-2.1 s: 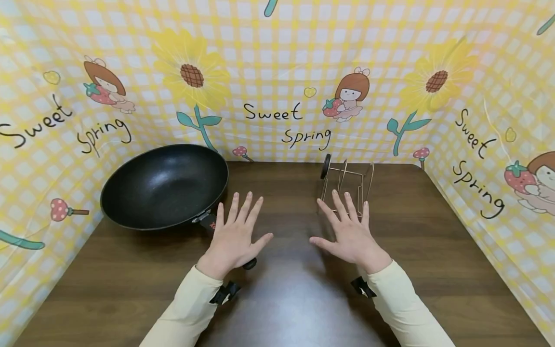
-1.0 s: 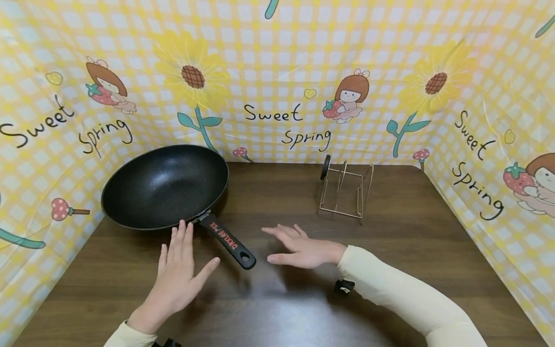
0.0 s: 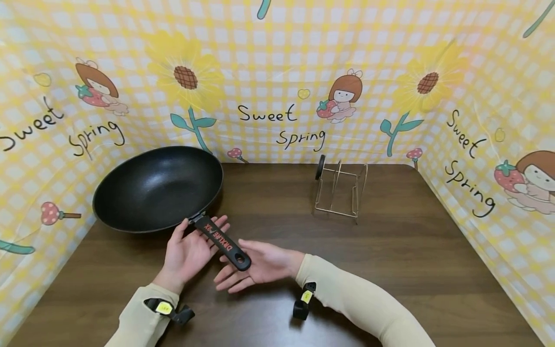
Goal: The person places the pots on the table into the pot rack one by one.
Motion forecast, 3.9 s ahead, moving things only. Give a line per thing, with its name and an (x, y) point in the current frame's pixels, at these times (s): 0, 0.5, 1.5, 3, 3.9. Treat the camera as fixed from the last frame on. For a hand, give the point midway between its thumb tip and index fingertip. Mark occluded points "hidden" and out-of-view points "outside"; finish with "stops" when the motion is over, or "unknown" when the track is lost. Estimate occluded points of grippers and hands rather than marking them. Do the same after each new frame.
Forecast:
black wok with handle: (160, 191) (160, 190) (159, 180) (240, 158) (267, 154)
left hand: (197, 217) (201, 218) (199, 225) (242, 230) (270, 227)
right hand: (220, 249) (213, 245) (217, 259) (249, 273) (269, 280)

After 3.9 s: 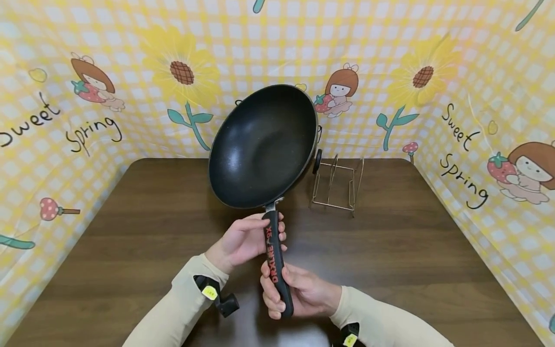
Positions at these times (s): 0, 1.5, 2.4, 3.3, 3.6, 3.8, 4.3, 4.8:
black wok with handle: (264, 148) (302, 115) (336, 115) (371, 119) (377, 123) (375, 129) (368, 128) (361, 127)
left hand: (268, 220) (294, 213) (312, 220) (331, 226) (334, 227) (334, 227) (331, 222) (329, 212)
right hand: (267, 271) (281, 265) (292, 269) (306, 268) (308, 269) (308, 269) (307, 265) (307, 257)

